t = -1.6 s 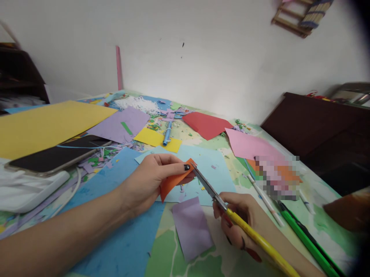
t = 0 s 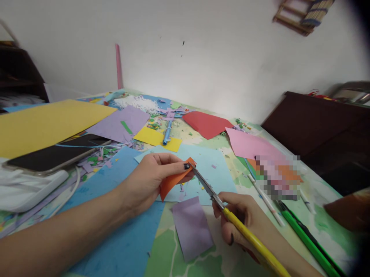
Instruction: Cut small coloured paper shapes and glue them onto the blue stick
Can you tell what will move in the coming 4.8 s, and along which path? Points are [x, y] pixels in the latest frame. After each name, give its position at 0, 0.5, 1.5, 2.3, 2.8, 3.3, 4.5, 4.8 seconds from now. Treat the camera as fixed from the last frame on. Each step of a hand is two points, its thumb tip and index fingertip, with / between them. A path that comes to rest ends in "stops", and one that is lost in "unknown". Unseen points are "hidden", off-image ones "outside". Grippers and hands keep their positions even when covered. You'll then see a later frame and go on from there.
small orange paper: [173, 178] [174, 175] [182, 167] [179, 178] stops
left hand: [191, 165]/[189, 169] [190, 159]/[190, 161] [194, 161]/[191, 170] [197, 163]/[202, 173] [195, 165]/[200, 180] [194, 165]/[197, 182] [194, 165]/[200, 176] [194, 164]/[200, 175]
right hand: [210, 236]/[221, 222] [218, 235]/[224, 221] [223, 237]/[225, 219] [217, 237]/[221, 220] stops

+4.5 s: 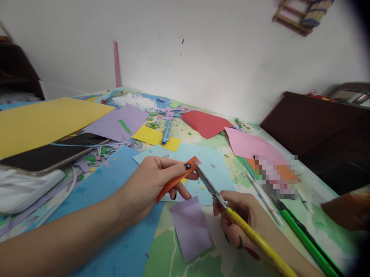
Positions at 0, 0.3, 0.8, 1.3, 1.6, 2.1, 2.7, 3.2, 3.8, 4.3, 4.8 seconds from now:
right hand: [212, 238]/[219, 221] [214, 238]/[219, 220] [208, 240]/[220, 221] [209, 235]/[220, 221] [215, 241]/[220, 222] [208, 240]/[224, 224] [218, 243]/[219, 223] [207, 237]/[220, 224] [207, 238]/[218, 223] [207, 231]/[219, 223] [208, 238]/[221, 223]

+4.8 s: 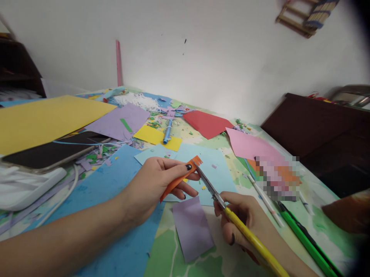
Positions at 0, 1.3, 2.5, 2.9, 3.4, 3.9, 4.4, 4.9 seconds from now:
right hand: [211, 238]/[222, 224] [212, 236]/[221, 224] [212, 241]/[219, 223] [214, 241]/[221, 225] [208, 238]/[222, 226] [220, 240]/[222, 223] [215, 240]/[221, 224] [209, 234]/[222, 227]

